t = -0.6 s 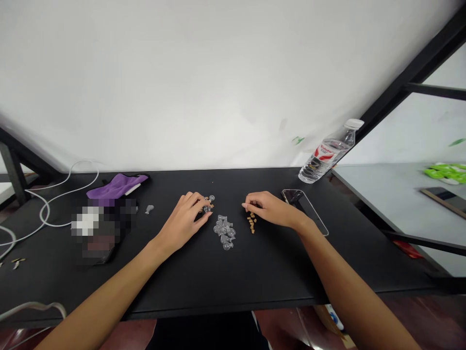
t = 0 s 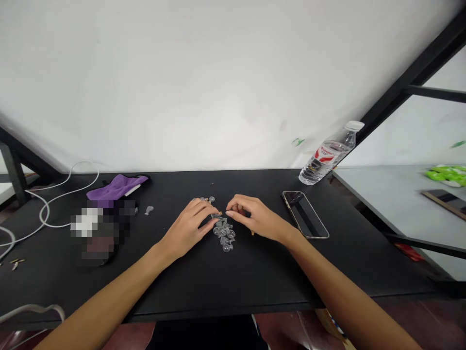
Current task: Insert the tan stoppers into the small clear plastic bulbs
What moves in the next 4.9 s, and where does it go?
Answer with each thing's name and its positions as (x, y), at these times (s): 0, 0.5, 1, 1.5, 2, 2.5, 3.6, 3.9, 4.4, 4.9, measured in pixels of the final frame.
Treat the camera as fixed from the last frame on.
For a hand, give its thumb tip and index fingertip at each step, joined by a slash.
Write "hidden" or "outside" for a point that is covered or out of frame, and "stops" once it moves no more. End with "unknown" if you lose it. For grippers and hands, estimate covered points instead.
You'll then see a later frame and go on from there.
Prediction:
small clear plastic bulb: hidden hidden hidden hidden (196, 211) (216, 219) (213, 235) stops
small clear plastic bulb: hidden hidden hidden hidden hidden hidden (189, 211) (189, 211) (188, 214) (202, 205)
left hand: (217, 219)/(221, 215) (215, 218)/(215, 215) (215, 224)/(217, 219) (201, 208)/(206, 208) (198, 215)/(202, 212) (215, 220)/(219, 219) (215, 241)/(215, 232) (191, 211)/(190, 209) (191, 219)/(190, 213) (202, 209)/(202, 204)
right hand: (229, 212)/(230, 215) (234, 206)/(236, 210) (247, 211)/(249, 215) (245, 208)/(249, 216) (244, 206)/(250, 217) (229, 216)/(230, 219) (250, 212)/(251, 214) (253, 215)/(251, 215) (251, 215)/(248, 215) (245, 209)/(251, 217)

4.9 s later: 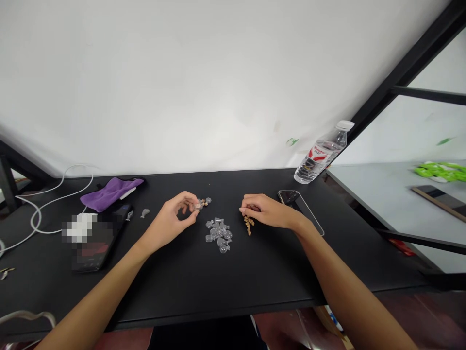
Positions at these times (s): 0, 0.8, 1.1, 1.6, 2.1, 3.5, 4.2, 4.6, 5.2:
small clear plastic bulb: (197, 206) (210, 217) (203, 229) (203, 232) stops
small clear plastic bulb: hidden hidden hidden hidden (199, 210) (209, 207) (213, 216) (215, 215) (204, 218)
left hand: (198, 211)/(198, 205) (210, 218)/(205, 214) (204, 229)/(202, 228) (206, 230)/(203, 227) (201, 212)/(204, 215) (210, 210)/(216, 202) (217, 220)/(217, 218) (219, 220)/(218, 217) (210, 220)/(204, 217)
right hand: (241, 209)/(248, 217) (227, 214)/(236, 218) (245, 209)/(249, 210) (246, 211)/(249, 215) (244, 209)/(252, 216) (225, 211)/(222, 215) (219, 213)/(222, 219) (222, 214)/(224, 219) (242, 200)/(243, 202)

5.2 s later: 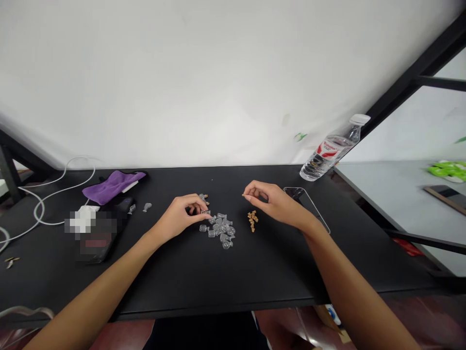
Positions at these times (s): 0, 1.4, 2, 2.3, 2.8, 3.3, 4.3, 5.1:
small clear plastic bulb: hidden (203, 203) (217, 211) (217, 211) (207, 207) (209, 208) (213, 212) (213, 212)
left hand: (212, 216)/(206, 213) (202, 205)/(210, 200) (217, 216)/(224, 207) (217, 216)/(222, 206) (206, 210)/(212, 203) (206, 211)/(212, 202) (194, 198)/(199, 199) (197, 211)/(197, 210)
right hand: (246, 196)/(246, 198) (253, 207)/(250, 213) (226, 213)/(227, 213) (227, 208)/(233, 216) (256, 221)/(257, 222) (261, 223)/(257, 221) (261, 228)/(261, 226) (244, 211)/(248, 213)

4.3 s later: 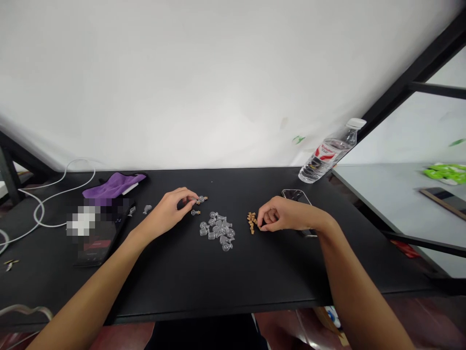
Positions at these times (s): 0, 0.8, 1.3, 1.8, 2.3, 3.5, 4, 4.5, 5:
small clear plastic bulb: (194, 212) (197, 211) (219, 219) (205, 209) (205, 213) (205, 213) (205, 213) hidden hidden
small clear plastic bulb: hidden hidden (194, 200) hidden hidden (194, 198) (195, 199) (208, 206) (216, 215)
left hand: (195, 201)/(200, 201) (197, 213)/(198, 213) (217, 225)/(221, 220) (203, 213)/(206, 210) (203, 217)/(207, 213) (198, 201)/(201, 198) (197, 203)/(201, 197) (210, 207)/(210, 204) (217, 217)/(218, 215)
right hand: (261, 231)/(261, 229) (244, 213)/(248, 215) (225, 221)/(227, 224) (250, 203)/(259, 209) (259, 218)/(263, 220) (258, 221)/(260, 219) (259, 220)/(261, 219) (241, 207)/(244, 213) (231, 213)/(237, 219)

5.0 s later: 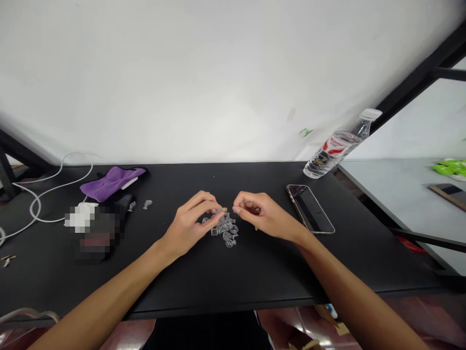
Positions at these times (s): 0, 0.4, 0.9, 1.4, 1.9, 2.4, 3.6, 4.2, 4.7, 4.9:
small clear plastic bulb: (219, 211) (223, 214) (207, 209) (207, 209) (207, 209) (207, 209) hidden hidden hidden hidden
small clear plastic bulb: (204, 194) (204, 194) (203, 194) (204, 196) (204, 196) (204, 195) (215, 200) (217, 205) (215, 204) hidden
left hand: (220, 213)/(222, 211) (226, 220)/(226, 217) (201, 195)/(201, 192) (204, 200)/(204, 199) (203, 198)/(205, 198) (204, 194)/(209, 189) (216, 202)/(218, 196) (218, 207)/(220, 200) (210, 196)/(214, 192) (216, 202)/(220, 192)
right hand: (235, 209)/(241, 215) (228, 215)/(233, 222) (256, 201)/(258, 203) (265, 230)/(264, 228) (260, 231)/(266, 229) (260, 221)/(262, 221) (253, 212)/(257, 213) (262, 232)/(268, 225) (262, 226)/(267, 226) (261, 208)/(268, 213)

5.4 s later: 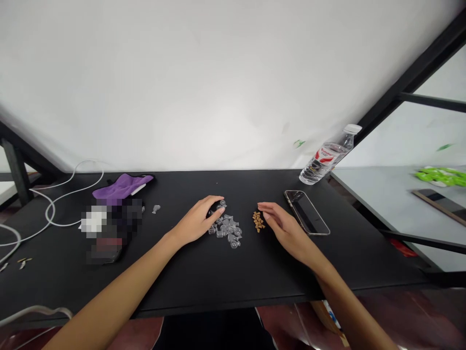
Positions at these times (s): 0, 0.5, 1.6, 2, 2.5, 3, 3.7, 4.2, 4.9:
pile of clear plastic bulbs: (226, 227) (226, 227) (217, 224) stops
left hand: (223, 210)/(226, 199) (222, 209)/(226, 199) (218, 205)/(228, 204) (219, 205)/(228, 204) (217, 202)/(225, 203) (215, 199)/(220, 196) (212, 201)/(217, 197) (208, 194)/(213, 207) (201, 192)/(213, 195)
right hand: (264, 213)/(258, 205) (248, 221)/(245, 204) (223, 208)/(223, 195) (230, 205)/(228, 198) (235, 181)/(229, 183) (233, 198)/(223, 200) (236, 197)/(225, 198) (235, 199)/(228, 198) (244, 182)/(238, 194)

